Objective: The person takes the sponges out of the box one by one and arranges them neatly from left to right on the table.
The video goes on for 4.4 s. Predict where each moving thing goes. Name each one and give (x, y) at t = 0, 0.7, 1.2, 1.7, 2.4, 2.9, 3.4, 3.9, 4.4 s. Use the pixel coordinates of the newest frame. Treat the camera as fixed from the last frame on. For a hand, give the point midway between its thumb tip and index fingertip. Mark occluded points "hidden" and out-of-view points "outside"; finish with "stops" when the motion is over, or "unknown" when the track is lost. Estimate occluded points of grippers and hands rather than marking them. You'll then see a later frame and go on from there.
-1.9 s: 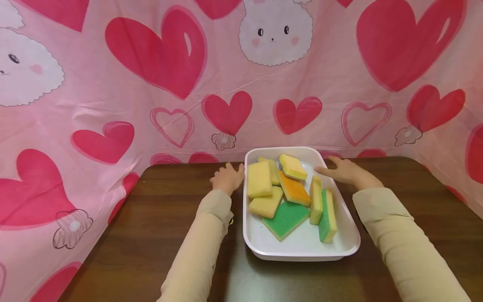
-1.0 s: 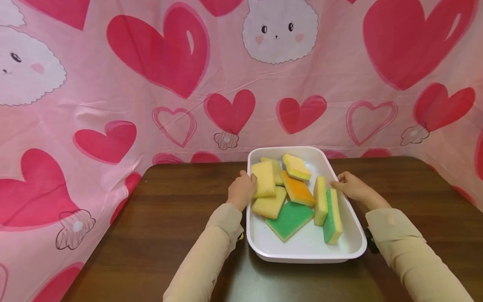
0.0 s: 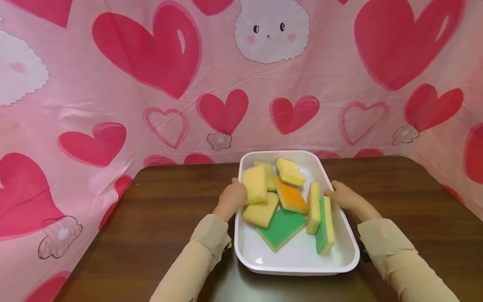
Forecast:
white plastic tray: (293, 211) (291, 218) (290, 222) (289, 226) (287, 231) (287, 234) stops
green and yellow sponge: (325, 225) (324, 233) (323, 237) (323, 242) (322, 249) (323, 252) stops
yellow sponge: (313, 207) (312, 215) (311, 218) (311, 222) (309, 227) (309, 230) stops
orange and yellow sponge: (291, 195) (289, 202) (288, 204) (287, 208) (286, 212) (285, 215) stops
left hand: (237, 186) (234, 196) (232, 199) (231, 200) (230, 204) (229, 206) stops
right hand: (330, 194) (328, 199) (328, 202) (328, 206) (328, 212) (327, 215) stops

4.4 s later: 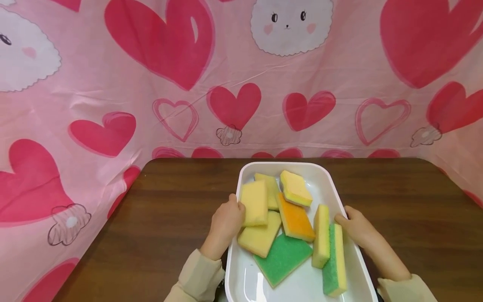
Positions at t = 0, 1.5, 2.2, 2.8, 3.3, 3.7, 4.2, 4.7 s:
green and yellow sponge: (334, 259) (334, 260) (339, 251) (344, 233) (359, 205) (363, 174) (354, 176) (342, 184)
right hand: (340, 220) (327, 246) (340, 241) (352, 222) (373, 198) (381, 173) (368, 176) (357, 186)

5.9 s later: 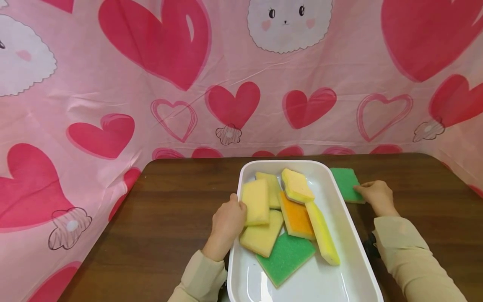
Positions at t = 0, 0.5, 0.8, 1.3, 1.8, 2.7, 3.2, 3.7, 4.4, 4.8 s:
yellow sponge: (322, 233) (322, 233) (322, 233) (322, 233) (322, 233) (322, 233) (320, 230) (318, 226) (320, 225) (322, 219)
right hand: (362, 189) (362, 188) (367, 188) (369, 182) (348, 188) (319, 219) (316, 227) (316, 232) (324, 232) (327, 226)

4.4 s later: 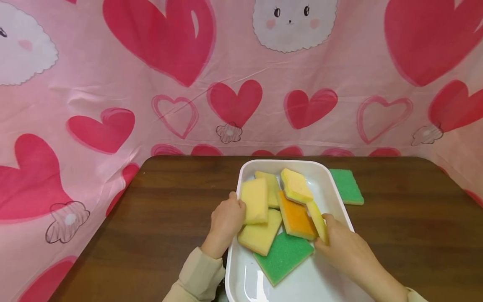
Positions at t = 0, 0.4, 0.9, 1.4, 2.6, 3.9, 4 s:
yellow sponge: (318, 225) (321, 219) (327, 212) (337, 197) (379, 171) (377, 180) (376, 181)
right hand: (322, 232) (325, 227) (333, 219) (348, 204) (395, 179) (399, 190) (399, 190)

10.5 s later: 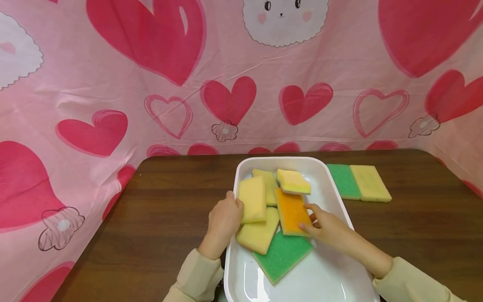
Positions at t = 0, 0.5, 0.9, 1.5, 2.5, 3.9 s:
orange and yellow sponge: (294, 213) (293, 212) (293, 212) (291, 210) (290, 208) (356, 167)
right hand: (303, 218) (303, 219) (304, 219) (305, 217) (306, 219) (375, 176)

